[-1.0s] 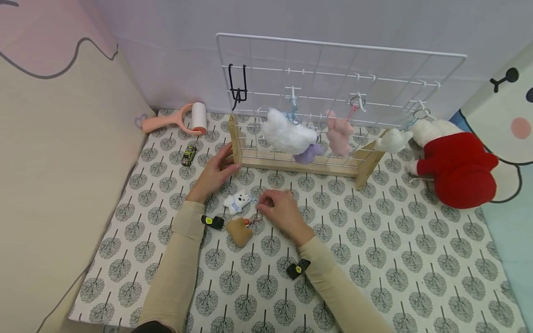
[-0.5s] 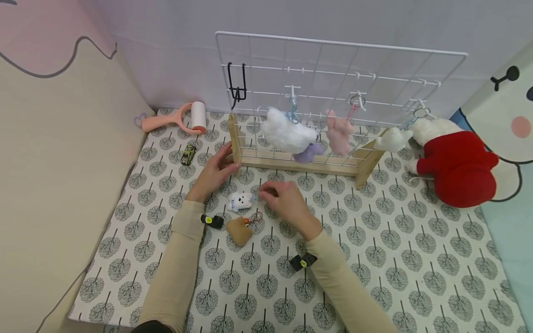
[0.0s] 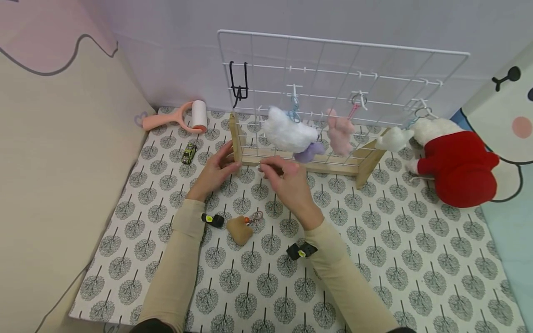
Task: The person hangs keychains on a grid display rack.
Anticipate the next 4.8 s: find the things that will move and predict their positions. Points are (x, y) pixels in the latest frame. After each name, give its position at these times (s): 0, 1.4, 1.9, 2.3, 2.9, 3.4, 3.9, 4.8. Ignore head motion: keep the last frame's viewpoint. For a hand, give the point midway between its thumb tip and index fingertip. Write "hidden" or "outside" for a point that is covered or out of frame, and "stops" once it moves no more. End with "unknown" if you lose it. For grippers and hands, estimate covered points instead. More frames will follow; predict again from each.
right hand: (258, 166) (265, 142) (265, 154) (264, 173) (253, 210) (252, 217) (253, 218) (257, 211)

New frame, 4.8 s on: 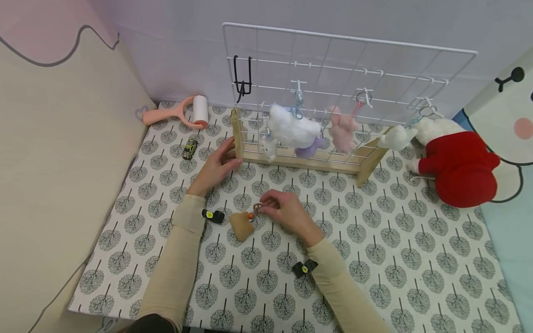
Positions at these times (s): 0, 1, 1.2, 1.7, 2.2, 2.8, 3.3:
brown plush keychain with orange charm: (242, 226) (248, 185) (247, 180) (246, 167) (242, 138) (244, 128) (241, 125)
right hand: (258, 208) (255, 172) (253, 167) (251, 150) (249, 117) (248, 101) (249, 104)

